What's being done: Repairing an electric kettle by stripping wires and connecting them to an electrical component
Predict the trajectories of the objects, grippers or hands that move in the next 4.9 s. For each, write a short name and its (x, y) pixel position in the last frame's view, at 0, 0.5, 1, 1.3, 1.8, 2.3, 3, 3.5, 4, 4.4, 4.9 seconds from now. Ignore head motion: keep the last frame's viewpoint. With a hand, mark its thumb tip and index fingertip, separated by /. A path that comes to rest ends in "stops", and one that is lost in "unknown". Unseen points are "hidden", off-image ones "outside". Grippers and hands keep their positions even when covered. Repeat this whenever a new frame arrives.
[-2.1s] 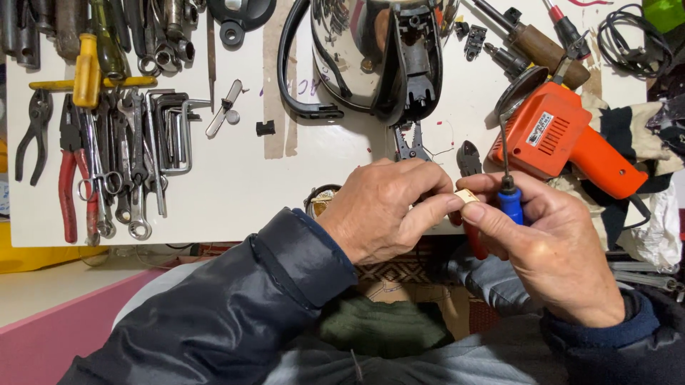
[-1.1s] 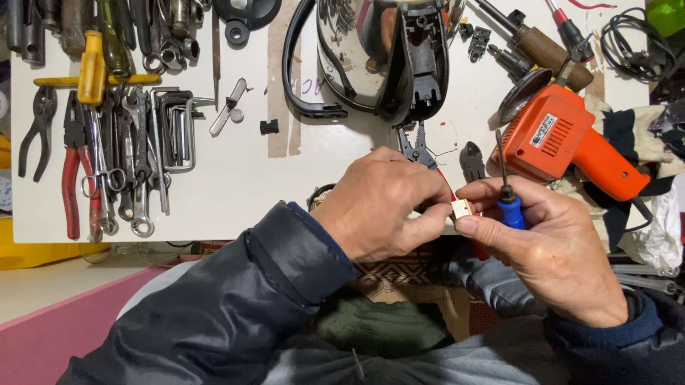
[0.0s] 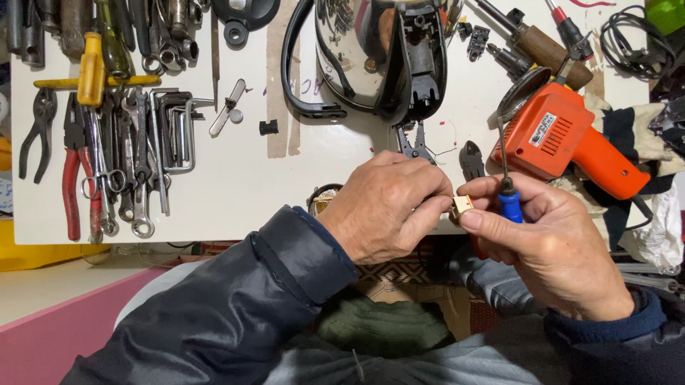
blue-handled screwdriver: (508, 190) (495, 193) (505, 186) (506, 187) (481, 208) (491, 191) (489, 200) (478, 208) (494, 194) (486, 200) (493, 193)
small white switch with wires: (462, 204) (451, 209) (460, 199) (459, 200) (440, 214) (446, 208) (447, 209) (439, 214) (450, 205) (442, 211) (447, 206)
left hand: (445, 200)/(439, 203) (437, 193)/(427, 211) (441, 197)/(443, 192) (431, 188)/(448, 190) (429, 202)/(421, 217) (428, 177)/(424, 196) (432, 206)/(422, 217) (422, 207)/(424, 219) (430, 209)/(432, 200) (422, 204)/(424, 210) (430, 199)/(434, 208)
right hand: (466, 217)/(464, 194) (456, 220)/(454, 200) (463, 207)/(461, 192) (463, 208)/(460, 193) (447, 228)/(446, 206) (454, 214)/(459, 212) (452, 221)/(451, 204) (444, 227)/(444, 207) (454, 216)/(451, 196) stops

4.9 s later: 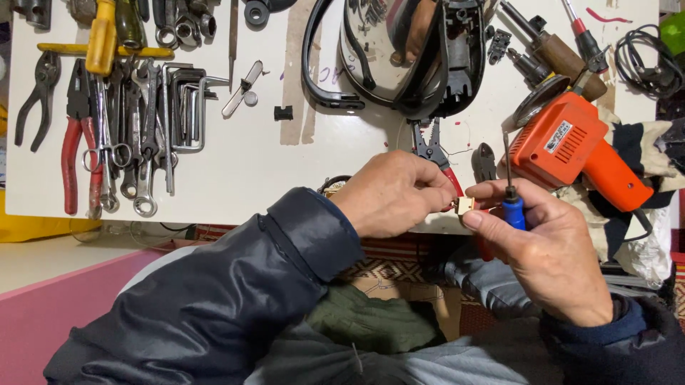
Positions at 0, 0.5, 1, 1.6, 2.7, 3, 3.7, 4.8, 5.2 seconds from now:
blue-handled screwdriver: (511, 196) (511, 193) (519, 193) (519, 194) (513, 191) (515, 189) (512, 193) (490, 211) (513, 191)
left hand: (449, 197)/(450, 206) (451, 202)/(442, 211) (453, 194)/(457, 202) (454, 201)/(455, 195) (451, 193)/(446, 205) (455, 194)/(454, 186) (448, 193)/(438, 196) (445, 204)/(424, 215) (449, 198)/(450, 198)
right hand: (465, 216)/(469, 199) (466, 213)/(467, 193) (472, 211)/(473, 189) (476, 212)/(472, 200) (472, 207)/(469, 186) (475, 205)/(469, 187) (472, 211)/(472, 195) (461, 220)/(457, 195) (472, 206)/(472, 188)

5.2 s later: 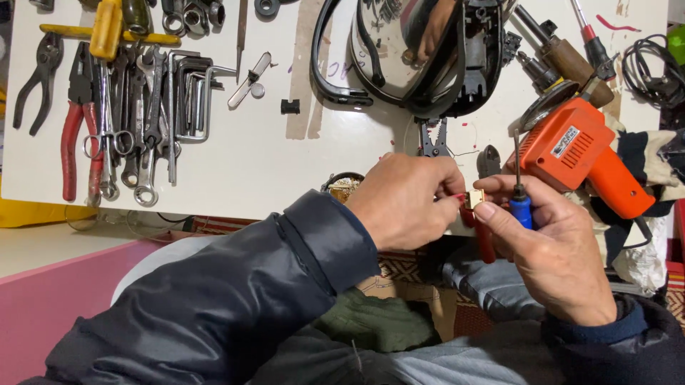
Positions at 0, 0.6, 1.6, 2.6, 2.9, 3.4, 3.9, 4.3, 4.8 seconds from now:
left hand: (456, 198)/(456, 199) (455, 198)/(446, 201) (464, 200)/(458, 203) (464, 195)/(460, 201) (458, 193)/(459, 199) (465, 194)/(464, 189) (472, 196)/(458, 199) (470, 194)/(460, 203) (458, 194)/(452, 204)
right hand: (478, 207)/(478, 190) (476, 211)/(479, 192) (483, 200)/(477, 183) (481, 200)/(478, 185) (483, 197)/(478, 182) (487, 197)/(482, 183) (484, 199)/(485, 187) (485, 200)/(486, 188) (470, 199)/(475, 186)

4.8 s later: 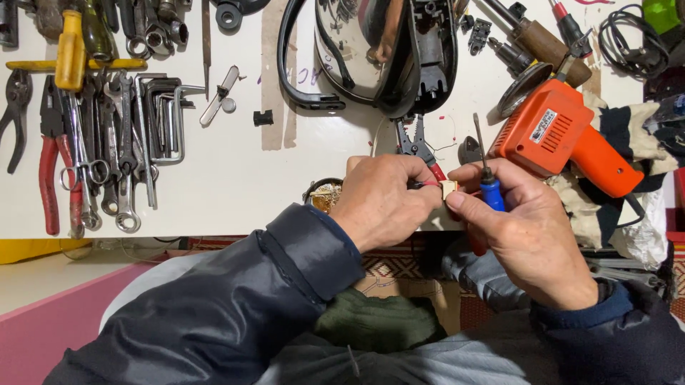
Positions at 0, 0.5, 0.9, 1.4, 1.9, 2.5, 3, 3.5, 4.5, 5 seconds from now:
left hand: (436, 193)/(432, 203) (432, 188)/(439, 194) (436, 187)/(434, 184) (431, 189)/(428, 190) (437, 197)/(433, 191) (436, 197)/(434, 203) (436, 200)/(429, 207) (441, 199)/(433, 204) (428, 194)/(426, 201) (436, 191)/(436, 187)

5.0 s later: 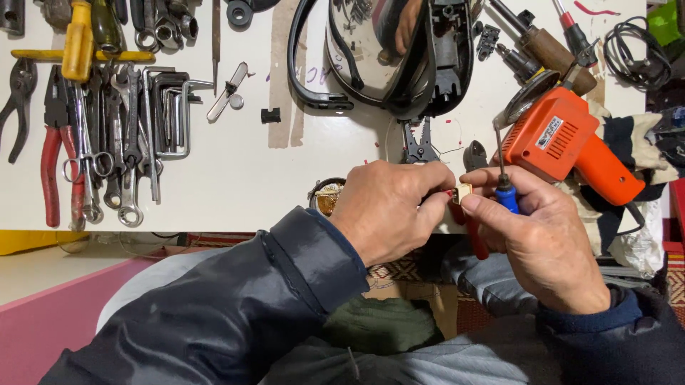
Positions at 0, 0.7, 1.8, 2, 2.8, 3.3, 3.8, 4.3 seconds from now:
blue-handled screwdriver: (504, 183) (493, 185) (494, 159) (499, 153) (477, 165) (457, 172) (457, 175) (461, 177)
small white switch with wires: (463, 192) (453, 196) (453, 171) (457, 164) (447, 147) (453, 147) (456, 144) (470, 149)
left hand: (445, 193)/(444, 189) (438, 194)/(435, 203) (443, 185)/(437, 171) (436, 184)/(431, 183) (426, 173)/(425, 155) (430, 177)/(426, 158) (432, 176)/(430, 157) (437, 177)/(441, 161)
right hand: (466, 199)/(466, 187) (456, 203)/(451, 188) (459, 176)/(460, 164) (463, 168)/(466, 157) (465, 178)/(473, 149) (444, 195)/(457, 160) (458, 180)/(460, 172) (455, 163)/(450, 171)

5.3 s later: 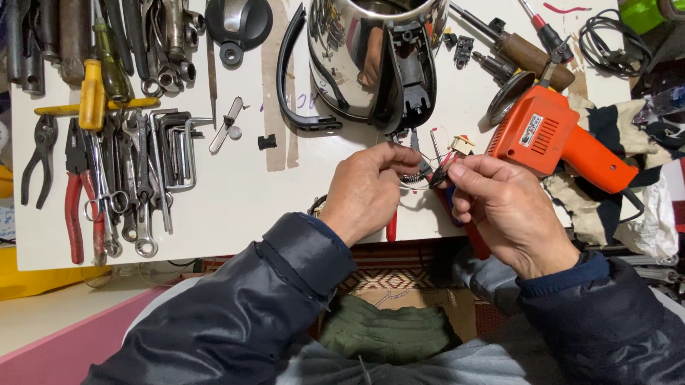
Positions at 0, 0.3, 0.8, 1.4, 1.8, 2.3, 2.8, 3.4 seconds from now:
small white switch with wires: (460, 148) (460, 147) (456, 149) (461, 144) (432, 167) (428, 168) (416, 175) (404, 175)
left hand: (390, 176)/(420, 162) (437, 177)/(439, 171) (435, 177)/(436, 171) (441, 156)/(442, 159) (430, 151)/(431, 154) (421, 164)/(426, 164) (422, 169)/(420, 166) (406, 153)/(403, 171)
right hand: (450, 169)/(451, 176) (450, 169)/(446, 173) (445, 172)/(442, 174) (458, 159)/(456, 162) (431, 171)/(427, 168) (432, 184)/(427, 174) (419, 182)/(419, 180) (420, 180)/(415, 177)

